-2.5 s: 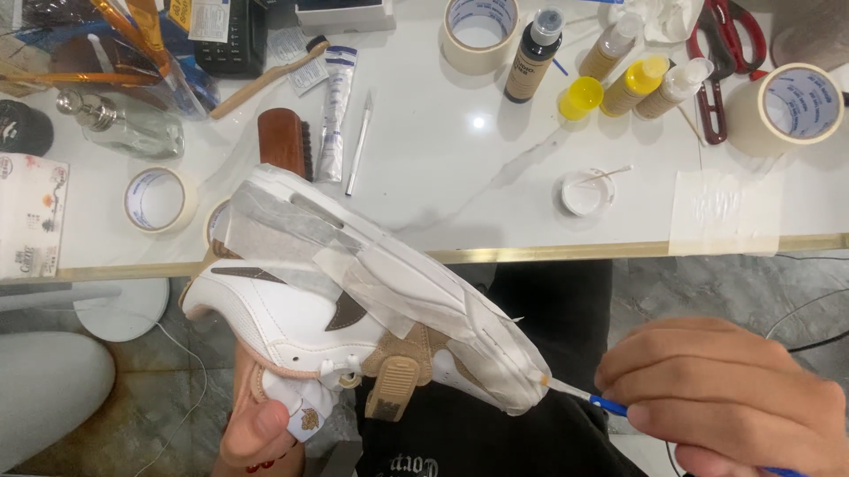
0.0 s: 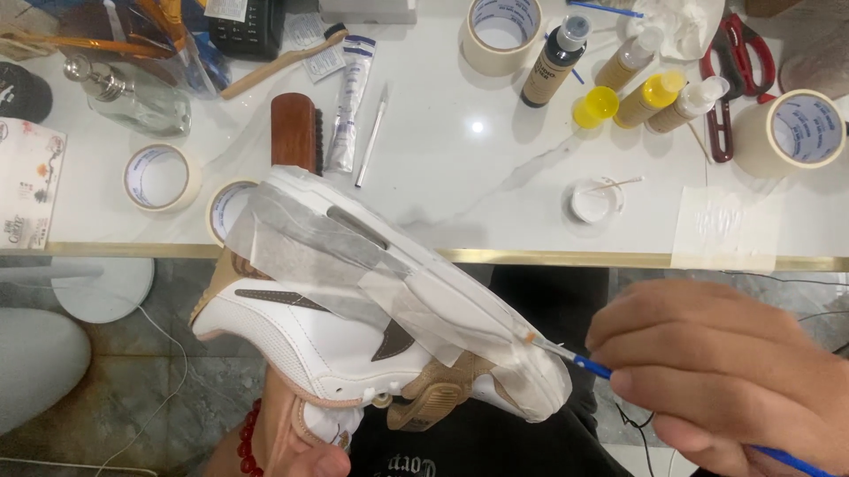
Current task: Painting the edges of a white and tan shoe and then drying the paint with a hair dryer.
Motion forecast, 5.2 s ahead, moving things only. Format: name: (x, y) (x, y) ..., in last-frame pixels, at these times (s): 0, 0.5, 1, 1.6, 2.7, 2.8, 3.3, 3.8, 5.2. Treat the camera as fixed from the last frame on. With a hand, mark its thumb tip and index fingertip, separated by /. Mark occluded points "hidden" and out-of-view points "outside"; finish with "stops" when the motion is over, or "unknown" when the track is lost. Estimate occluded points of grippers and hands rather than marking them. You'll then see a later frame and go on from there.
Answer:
white and tan sneaker: hidden (371, 288) (381, 262) (375, 254) (365, 236) (362, 233) (358, 235) (360, 245) (352, 234)
blue-handled paintbrush: (690, 408) (694, 389) (690, 411) (674, 384) (633, 424) (652, 413) (656, 405) (678, 386) (643, 426)
right hand: (656, 427)/(622, 373) (609, 371)/(602, 340) (601, 379)/(589, 345) (591, 348)/(583, 321) (592, 428)/(578, 383) (612, 420)/(592, 371) (606, 409)/(583, 357) (631, 368)/(597, 337) (612, 408)/(590, 373)

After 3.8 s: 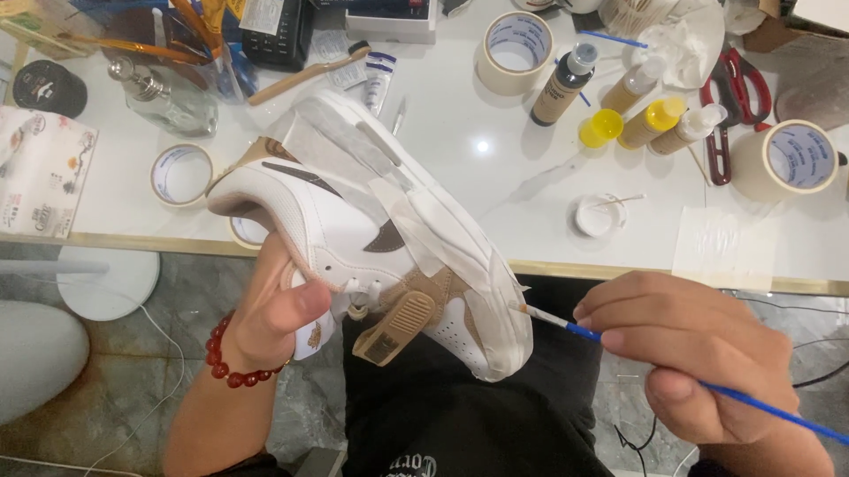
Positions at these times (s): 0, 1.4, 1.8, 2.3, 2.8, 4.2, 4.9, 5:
white and tan sneaker: (379, 241) (372, 230) (365, 215) (360, 201) (366, 205) (383, 241) (392, 253) (393, 253)
blue-handled paintbrush: (687, 380) (653, 420) (666, 412) (654, 403) (709, 392) (739, 295) (736, 293) (742, 319)
left hand: (322, 295)/(362, 227) (295, 268)/(338, 198) (278, 241)/(325, 201) (243, 200)/(297, 157) (245, 208)/(302, 170) (317, 343)/(354, 226) (360, 373)/(381, 264) (362, 373)/(382, 274)
right hand: (643, 362)/(608, 335) (624, 401)/(601, 370) (654, 406)/(621, 369) (673, 416)/(647, 368) (666, 363)/(626, 339) (662, 272)/(625, 272) (668, 266)/(630, 274) (693, 288)/(647, 289)

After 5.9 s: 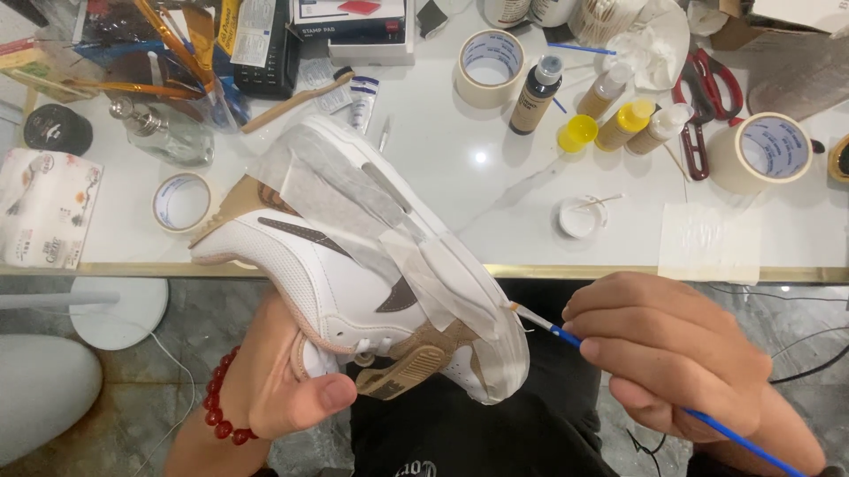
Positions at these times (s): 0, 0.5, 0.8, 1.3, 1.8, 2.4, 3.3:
white and tan sneaker: (371, 265) (372, 268) (373, 275) (376, 279) (372, 276) (375, 275) (334, 256)
blue-handled paintbrush: (661, 395) (685, 368) (688, 317) (683, 343) (607, 412) (653, 411) (833, 306)
left hand: (348, 386)/(375, 293) (348, 388)/(374, 289) (333, 392)/(359, 283) (325, 403)/(334, 272) (320, 400)/(349, 300) (326, 399)/(346, 283) (312, 417)/(347, 337)
right hand: (599, 365)/(589, 334) (618, 355)/(602, 336) (641, 302)/(613, 296) (652, 308)/(618, 299) (598, 436)/(592, 392) (634, 428)/(610, 367) outside/(848, 304)

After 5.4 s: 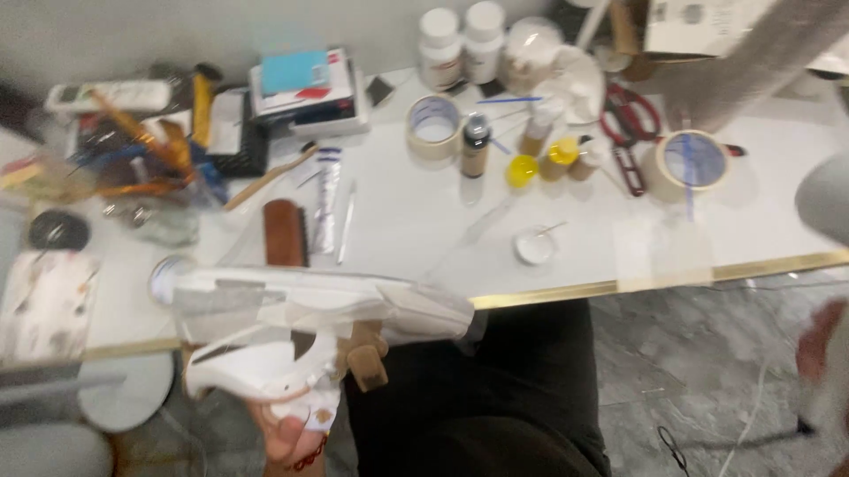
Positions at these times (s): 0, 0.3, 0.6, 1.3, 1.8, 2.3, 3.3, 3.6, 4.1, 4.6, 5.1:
white and tan sneaker: (312, 331) (262, 380) (274, 412) (278, 428) (262, 441) (260, 435) (307, 389) (332, 371) (318, 379) (306, 394) (307, 387)
white hair dryer with gold rim: (825, 201) (596, 374) (479, 462) outside (499, 466) outside outside outside outside outside outside
left hand: (290, 437)/(268, 369) (251, 472)/(217, 405) outside/(235, 437) outside/(296, 447) outside/(286, 461) outside/(304, 451) (259, 424)/(309, 344) (284, 363)/(333, 309) (326, 416)/(347, 358) outside/(353, 395) outside/(354, 412)
right hand: (794, 339)/(805, 320) (703, 343)/(697, 320) (581, 443)/(559, 410) (574, 452)/(559, 430) (614, 456)/(597, 410) (551, 442)/(534, 431) (590, 444)/(548, 363) (596, 473)/(574, 394) (603, 454)/(605, 380) (650, 380)/(644, 359) (642, 438)/(639, 373)

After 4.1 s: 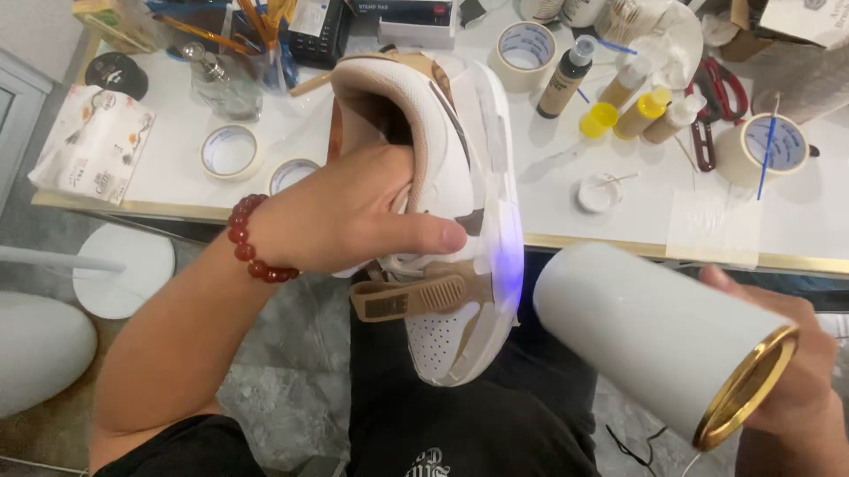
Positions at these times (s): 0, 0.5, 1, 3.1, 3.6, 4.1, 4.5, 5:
white and tan sneaker: (435, 219) (437, 217) (437, 213) (457, 220) (475, 240) (471, 242) (457, 244) (408, 218)
white hair dryer with gold rim: (661, 338) (668, 364) (665, 363) hidden (826, 206) hidden hidden (815, 329)
left hand: (456, 240)/(453, 217) (492, 292)/(464, 244) (501, 295)/(462, 260) (452, 335)/(467, 258) (453, 346)/(471, 276) (433, 326)/(441, 274) (428, 318)/(435, 267) (389, 285)/(403, 236)
right hand: (662, 374)/(685, 303) (713, 325)/(702, 311) (703, 368)/(711, 310) unknown

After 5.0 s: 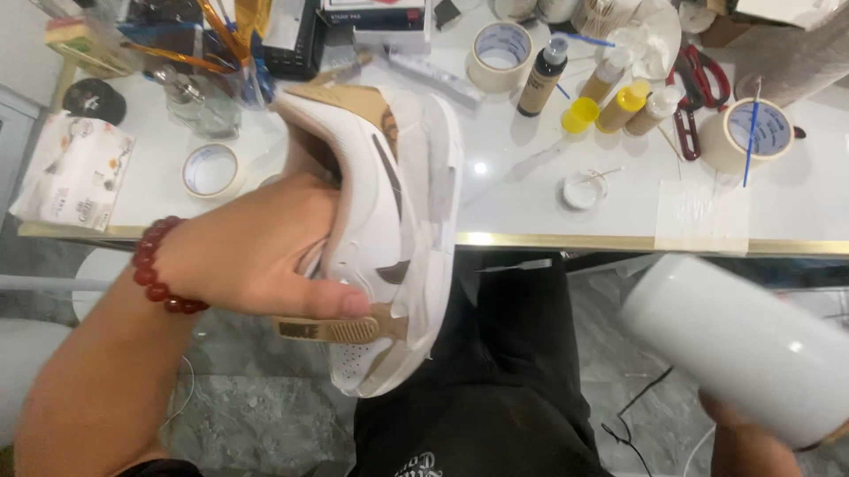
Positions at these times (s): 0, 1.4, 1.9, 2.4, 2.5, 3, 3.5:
white and tan sneaker: (378, 238) (377, 232) (342, 241) (305, 256) (271, 256) (224, 308) (229, 322)
white hair dryer with gold rim: (743, 347) outside outside (800, 168) stops
slim silver pen-like tool: (511, 266) (511, 266) (511, 266) (501, 307) (497, 302) (459, 229) hidden
left hand: (359, 308)/(377, 255) (347, 305)/(374, 257) (317, 324)/(345, 267) (266, 344)/(294, 262) (232, 358)/(265, 271) (177, 399)/(211, 290) (193, 415)/(227, 308)
right hand: (684, 362)/(729, 318) (834, 350)/outside (836, 249)/outside (508, 351)/(493, 339) (504, 347)/(491, 338) (519, 248)/(518, 234) (423, 108)/(420, 98)

